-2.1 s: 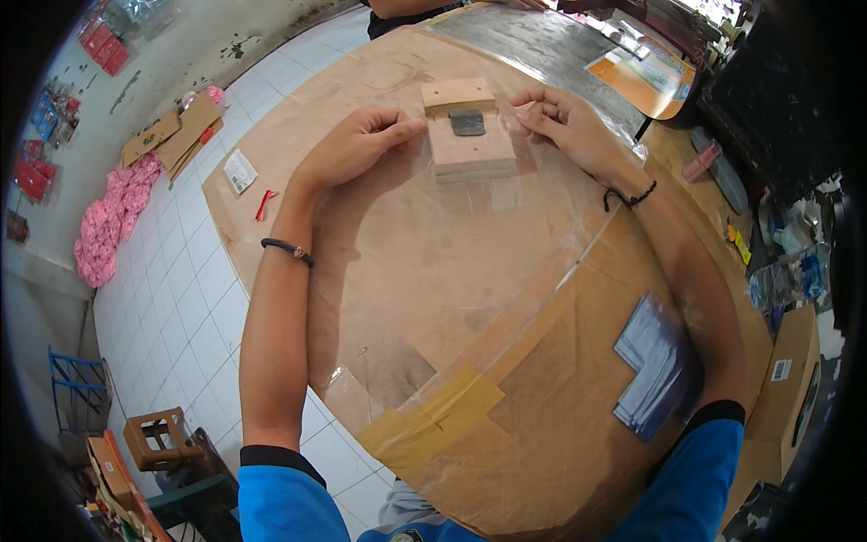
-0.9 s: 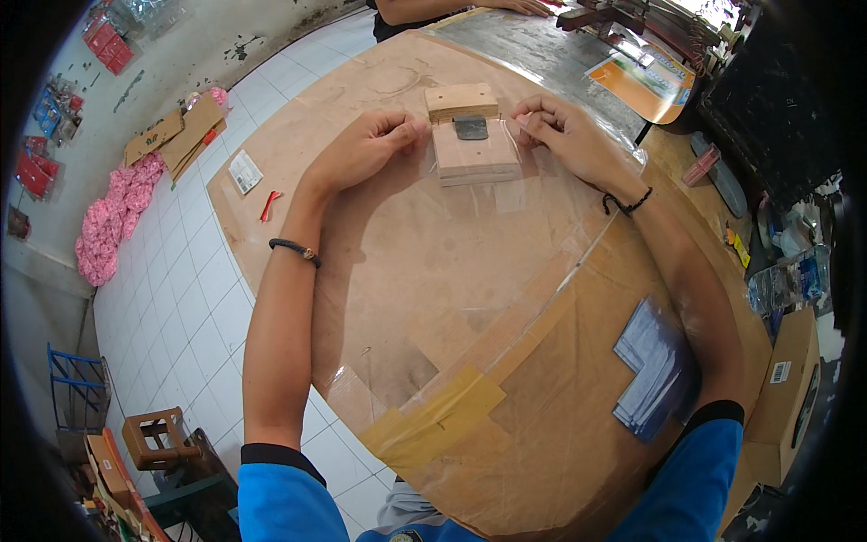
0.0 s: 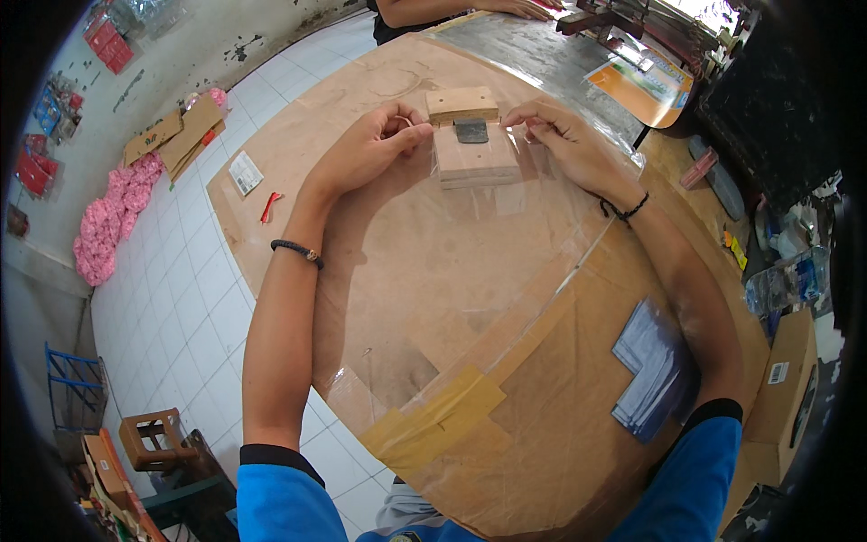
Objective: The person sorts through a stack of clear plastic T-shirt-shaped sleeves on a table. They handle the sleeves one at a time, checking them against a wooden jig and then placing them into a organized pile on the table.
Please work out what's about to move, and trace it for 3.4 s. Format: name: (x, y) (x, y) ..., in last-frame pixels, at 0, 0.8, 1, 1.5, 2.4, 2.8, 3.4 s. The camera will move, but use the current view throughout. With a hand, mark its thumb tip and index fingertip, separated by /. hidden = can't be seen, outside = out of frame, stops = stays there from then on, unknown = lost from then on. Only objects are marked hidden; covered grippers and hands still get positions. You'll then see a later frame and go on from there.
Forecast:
stack of bluish plastic sleeves: (654, 369) (654, 369) (654, 369) (665, 348) (664, 354) stops
left hand: (428, 128)/(420, 130) (353, 84)/(357, 78) (381, 72)/(380, 72) (629, 354)/(670, 283) (640, 349)/(672, 300) (637, 358)/(672, 309) (633, 366)/(666, 324)
right hand: (528, 124)/(506, 123) (661, 309)/(670, 256) (661, 407)/(689, 342) (676, 373)/(705, 322) (675, 382)/(706, 327) (677, 383)/(703, 338) (679, 380)/(705, 334)

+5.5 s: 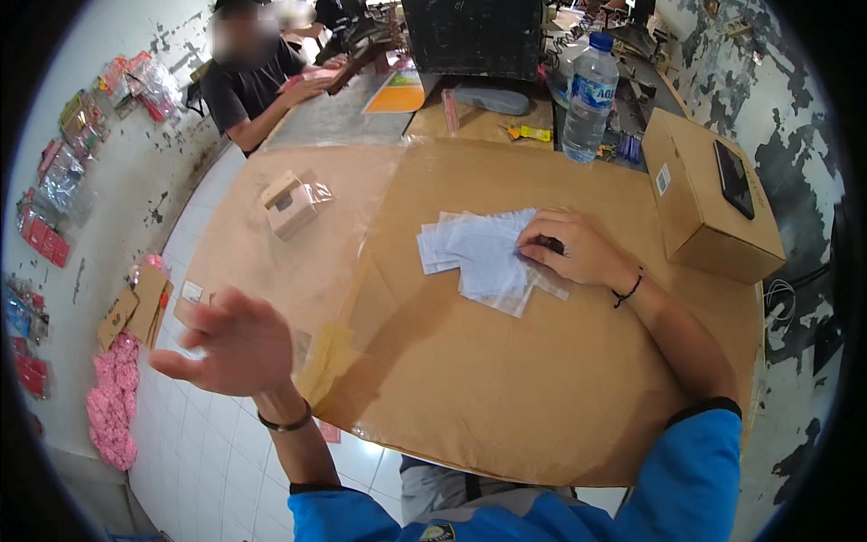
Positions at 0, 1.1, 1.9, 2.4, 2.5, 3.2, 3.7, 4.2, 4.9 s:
clear plastic sleeve: (528, 282) (507, 307) (530, 302) (530, 306) (530, 307) (532, 309) (531, 290) stops
stack of bluish plastic sleeves: (488, 255) (501, 257) (501, 258) (490, 271) (489, 276) (489, 268) (492, 253) stops
left hand: (148, 347)/(176, 348) (495, 262)/(498, 233) (480, 292)/(491, 222) (458, 301)/(479, 230) (454, 295)/(474, 230) (458, 287)/(471, 227) (468, 270)/(474, 215) (78, 301)/(72, 228) (116, 363)/(107, 315)
right hand: (527, 254)/(525, 247) (574, 380)/(562, 374) (539, 273)/(557, 261) (541, 279)/(558, 269) (544, 283)/(561, 272) (541, 281)/(555, 270) (546, 258)/(559, 253) (534, 250)/(545, 246) (535, 253)/(547, 249)

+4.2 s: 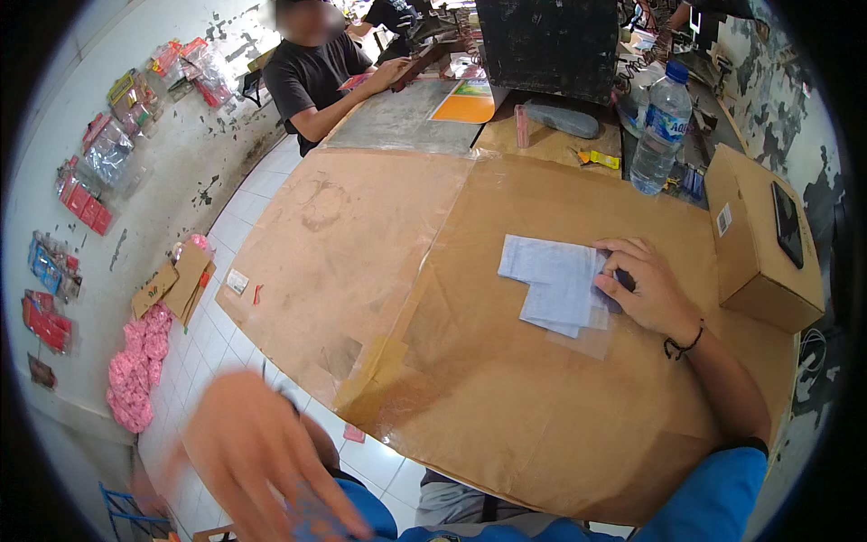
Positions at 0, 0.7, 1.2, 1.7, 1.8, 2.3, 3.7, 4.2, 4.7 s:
left hand: (127, 272)/(129, 201) (160, 338)/(159, 294) (162, 393)/(181, 405) (183, 496)/outside (169, 459)/(268, 523) (179, 398)/(244, 422) (542, 312)/(553, 273) (536, 312)/(545, 289) (537, 314)/(541, 289)
right hand: (603, 283)/(614, 279) (604, 285)/(615, 282) (605, 286)/(614, 282) (604, 285)/(614, 283) (604, 285)/(615, 283) (608, 287)/(620, 285) (599, 331)/(598, 280) (623, 284)/(620, 269) (699, 340)/(639, 375)

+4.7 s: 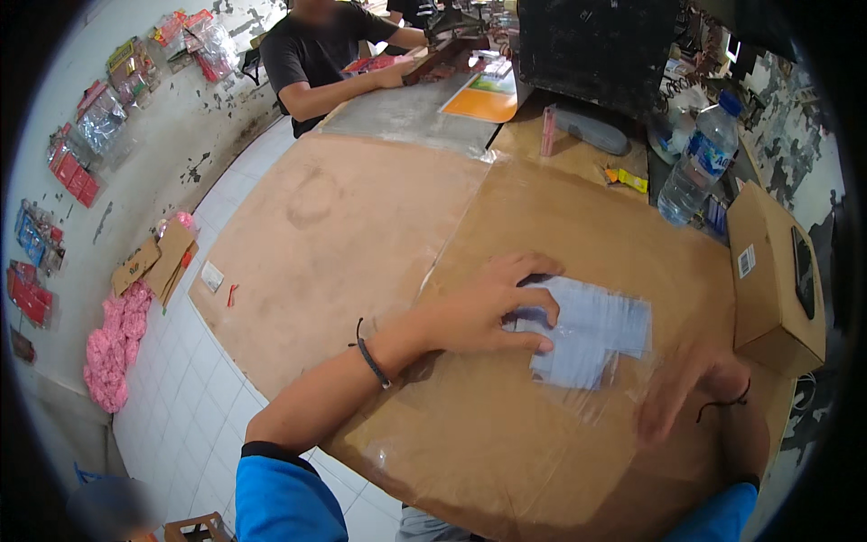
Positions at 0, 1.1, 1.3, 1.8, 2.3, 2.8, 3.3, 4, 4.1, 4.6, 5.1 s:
clear plastic sleeve: (593, 366) (591, 364) (585, 361) (587, 361) (582, 350) (585, 344) (609, 322) (609, 313) (617, 313) (377, 270) (376, 265)
wooden jig: hidden hidden hidden (326, 197) (326, 197) (326, 197) (326, 197) (350, 213) (363, 216) (348, 221) (348, 221)
left hand: (542, 352)/(548, 324) (540, 338)/(546, 321) (538, 327)/(544, 317) (532, 314)/(532, 309) (535, 307)/(529, 305) (527, 299)/(537, 293) (405, 217)/(408, 189) (361, 222)/(353, 200) (372, 223)/(364, 202) (342, 223)/(354, 237) (328, 247)/(321, 266)
right hand: (724, 403)/(655, 435) (611, 357)/(611, 334) (609, 355)/(610, 337) (605, 352)/(606, 337) (605, 343)/(607, 330) (616, 324)/(615, 318) (629, 302)/(630, 301) (659, 278)/(656, 281) (658, 279)/(654, 280) (376, 218)/(407, 225) (398, 219)/(424, 234)

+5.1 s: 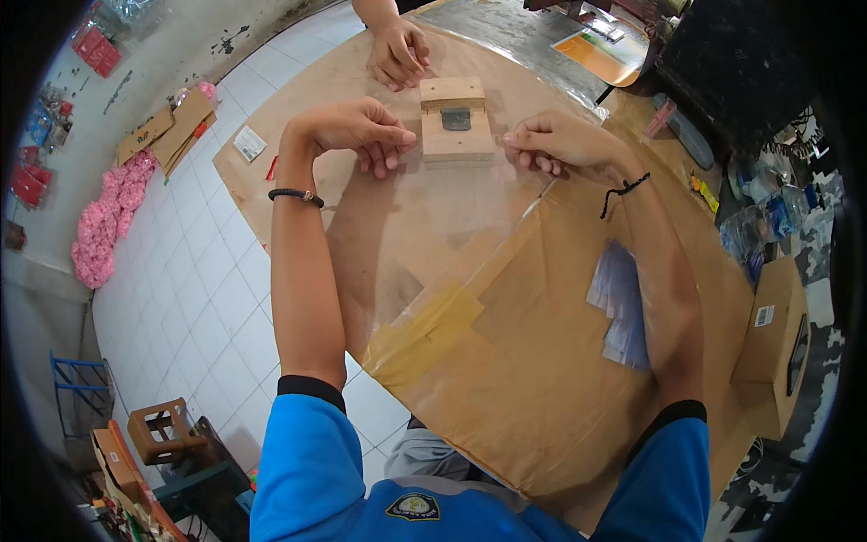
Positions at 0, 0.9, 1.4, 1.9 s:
clear plastic sleeve: (459, 173) (463, 150) stops
left hand: (415, 138)/(396, 157) (416, 114)/(405, 134) stops
right hand: (503, 135)/(523, 160) (514, 112)/(528, 139) (514, 112)/(525, 137) (511, 112)/(520, 136)

